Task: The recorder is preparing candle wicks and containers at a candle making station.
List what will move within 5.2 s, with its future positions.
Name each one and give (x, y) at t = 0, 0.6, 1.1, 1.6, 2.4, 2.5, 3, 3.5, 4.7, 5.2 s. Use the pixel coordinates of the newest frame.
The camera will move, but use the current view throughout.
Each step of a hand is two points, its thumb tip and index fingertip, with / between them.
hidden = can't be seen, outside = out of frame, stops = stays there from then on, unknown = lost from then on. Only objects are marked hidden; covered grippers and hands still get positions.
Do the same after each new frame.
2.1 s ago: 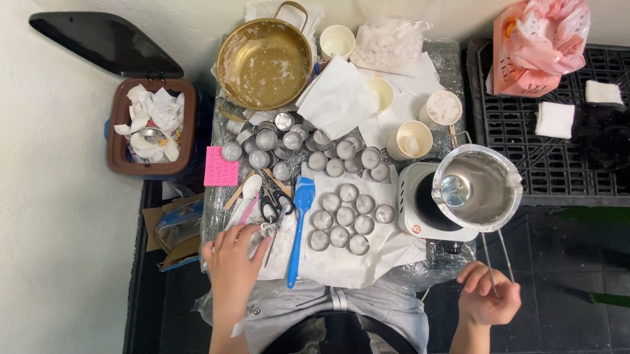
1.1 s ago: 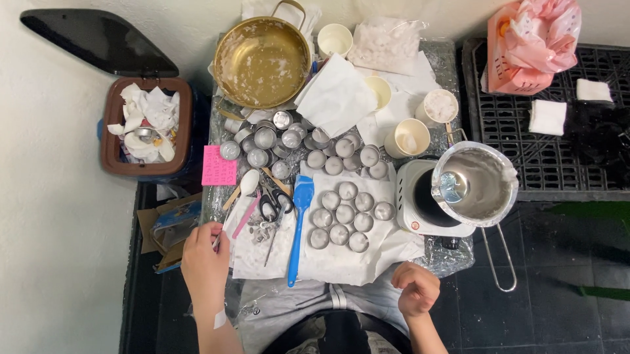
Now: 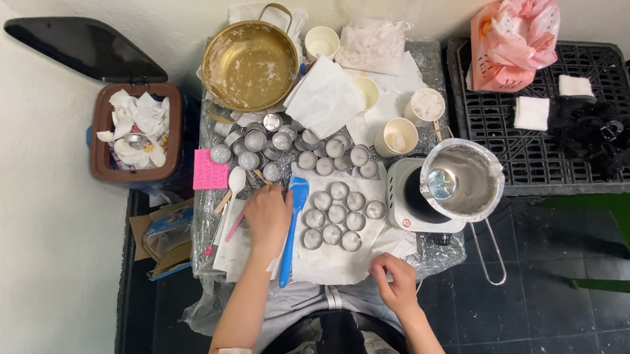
blue silicone spatula: (293, 224) (293, 224) (293, 224) (293, 224) (278, 221) stops
metal tweezers: hidden hidden hidden (358, 231) (339, 227) (337, 227) (343, 222) (351, 215) (350, 203) (361, 188)
aluminium tealight cup: (314, 218) (314, 218) (314, 218) (314, 218) (314, 218) (314, 218) (316, 215) (322, 205) (315, 161) (315, 161)
left hand: (290, 192)/(281, 193) (290, 187)/(282, 190) (300, 203)/(292, 199) (307, 248)/(295, 232) (274, 250)/(269, 235) (277, 252)/(271, 238) (288, 246)/(281, 234) (297, 248)/(294, 235) stops
right hand: (376, 265)/(374, 269) (367, 274)/(369, 277) (359, 265)/(360, 265) (346, 235)/(347, 225) (332, 232)/(331, 224) (332, 231)/(331, 226) (335, 225)/(335, 219) (343, 218)/(343, 214) (346, 207)/(346, 202) (353, 190)/(355, 185)

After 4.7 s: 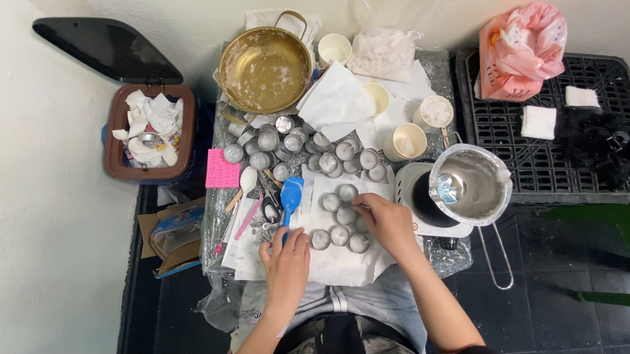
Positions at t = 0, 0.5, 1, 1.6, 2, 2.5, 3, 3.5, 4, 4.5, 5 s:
metal tweezers: (359, 206) (371, 190) (381, 174) (373, 177) (343, 216) (346, 211) (361, 187) (354, 151) (374, 213) (377, 203) (376, 164)
aluminium tealight cup: (348, 193) (350, 186) (360, 163) (360, 140) stops
aluminium tealight cup: (330, 202) (330, 202) (330, 202) (330, 202) (330, 202) (330, 202) (342, 178) (340, 145) (338, 150) stops
aluminium tealight cup: (364, 203) (364, 203) (364, 203) (364, 203) (364, 203) (364, 203) (364, 203) (364, 203) (363, 204) (362, 188) (371, 169)
right hand: (356, 209)/(356, 203) (363, 192)/(366, 187) (377, 173)/(378, 171) (367, 174)/(372, 168) (338, 220)/(338, 213) (341, 215)/(342, 210) (354, 189)/(357, 186) (347, 155)/(352, 151) (366, 218)/(369, 210) (368, 205)/(373, 200) (367, 165)/(374, 161)

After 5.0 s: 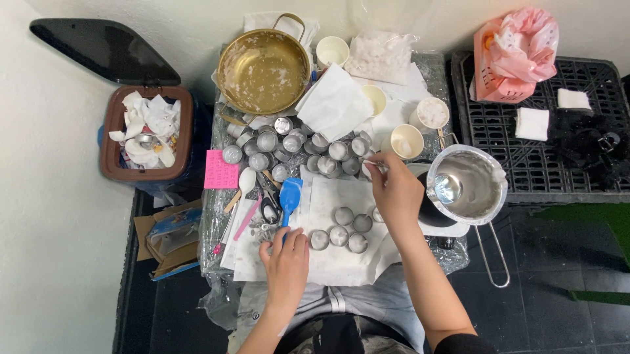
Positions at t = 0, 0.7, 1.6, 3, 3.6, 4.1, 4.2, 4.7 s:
metal tweezers: (375, 163) (363, 222) (371, 198) (380, 196) (353, 244) (341, 188) (327, 177) (345, 238)
aluminium tealight cup: (344, 216) (344, 210) (351, 138) stops
aluminium tealight cup: (338, 235) (338, 235) (338, 235) (338, 235) (340, 234) (329, 175) (316, 164) (297, 162)
right hand: (366, 164)/(372, 161) (358, 226)/(360, 221) (369, 195)/(374, 187) (370, 198)/(374, 190) (352, 247)/(354, 243) (336, 190)/(338, 186) (323, 179)/(326, 175) (343, 240)/(340, 232)

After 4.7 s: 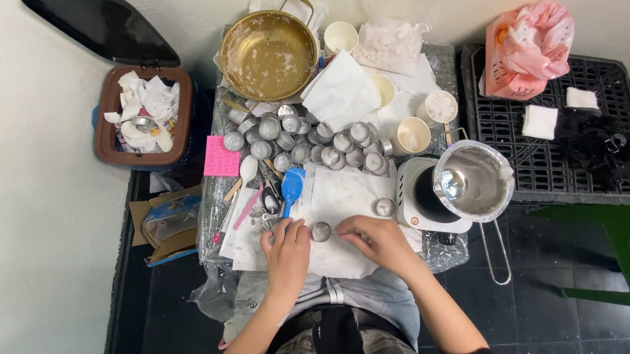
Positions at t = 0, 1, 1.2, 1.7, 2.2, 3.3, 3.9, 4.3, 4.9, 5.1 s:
metal tweezers: (348, 233) (387, 145) (400, 165) (391, 230) (397, 225) (380, 189) (374, 252) (391, 236) (379, 147) (381, 199)
aluminium tealight cup: (321, 231) (376, 135) hidden hidden hidden hidden hidden hidden hidden hidden
aluminium tealight cup: (384, 207) (384, 207) (384, 207) (384, 207) (383, 208) (383, 136) stops
aluminium tealight cup: (359, 237) (359, 237) (359, 237) (359, 237) (359, 237) (359, 237) (357, 234) (368, 219) (372, 159) (374, 161)
left hand: (308, 237)/(306, 228) (306, 236)/(303, 231) (306, 236)/(304, 230) (306, 237)/(304, 231) (306, 236)/(303, 231) (306, 238)/(305, 230) (321, 248)/(318, 231) (326, 256)/(323, 234) (324, 253)/(322, 230) (316, 239)/(315, 228)
right hand: (345, 235)/(342, 227) (382, 144)/(386, 142) (393, 164)/(398, 160) (388, 233)/(391, 226) (391, 225)/(395, 221) (372, 190)/(377, 182) (367, 253)/(370, 248) (383, 237)/(384, 233) (369, 147)/(375, 141) (377, 200)/(380, 194)

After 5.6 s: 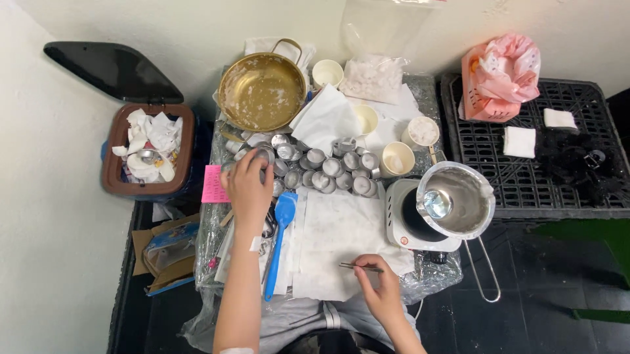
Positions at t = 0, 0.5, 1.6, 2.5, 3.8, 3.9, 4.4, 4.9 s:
metal tweezers: (360, 266) (375, 259) (376, 258) (360, 263) (362, 246) (358, 244) hidden hidden
aluminium tealight cup: (264, 155) (343, 245) (346, 250) stops
aluminium tealight cup: hidden hidden hidden hidden (286, 181) (303, 210) (310, 207) (319, 213)
left hand: (270, 168)/(265, 167) (345, 258)/(340, 230) (331, 247)/(330, 242) (351, 246)/(353, 236) (284, 193)/(279, 186) (304, 223)/(299, 213) (317, 275)/(316, 260) (318, 232)/(318, 218)
right hand: (357, 269)/(359, 264) (369, 262)/(373, 254) (367, 259)/(367, 263) (360, 266)/(358, 263) (364, 266)/(366, 238) (362, 265)/(364, 242) (341, 261)/(337, 237) (342, 250)/(349, 222)

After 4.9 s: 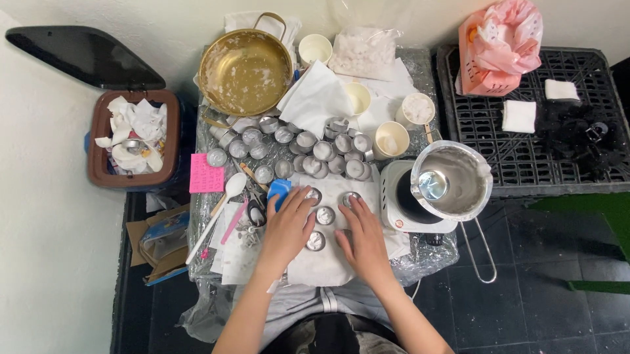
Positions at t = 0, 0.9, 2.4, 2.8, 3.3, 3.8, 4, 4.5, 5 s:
metal tweezers: hidden (354, 229) (362, 211) (362, 211) (362, 211) (362, 211) (363, 225) (377, 238) hidden
aluminium tealight cup: (351, 200) (338, 199) stops
aluminium tealight cup: hidden hidden (328, 230) (368, 218) (350, 217) (351, 219) (351, 219) (351, 219) hidden
aluminium tealight cup: hidden hidden (320, 227) (298, 222) (299, 215) stops
aluminium tealight cup: hidden hidden (310, 240) (297, 239) (296, 230) (350, 196) (359, 200) stops
left hand: (312, 216)/(311, 202) (290, 175)/(283, 158) (313, 247)/(308, 232) (296, 245)/(293, 229) (293, 238)/(296, 220) (346, 193)/(344, 184) (361, 197)/(361, 185) (333, 221)/(330, 215) (266, 175)/(258, 167)
right hand: (336, 233)/(342, 205) (362, 245)/(363, 232) (330, 249)/(340, 218) (359, 230)/(367, 214) (346, 239)/(351, 226) (366, 241)/(365, 227) (369, 243)/(371, 228) (379, 255)/(388, 247) (343, 225)/(349, 206)

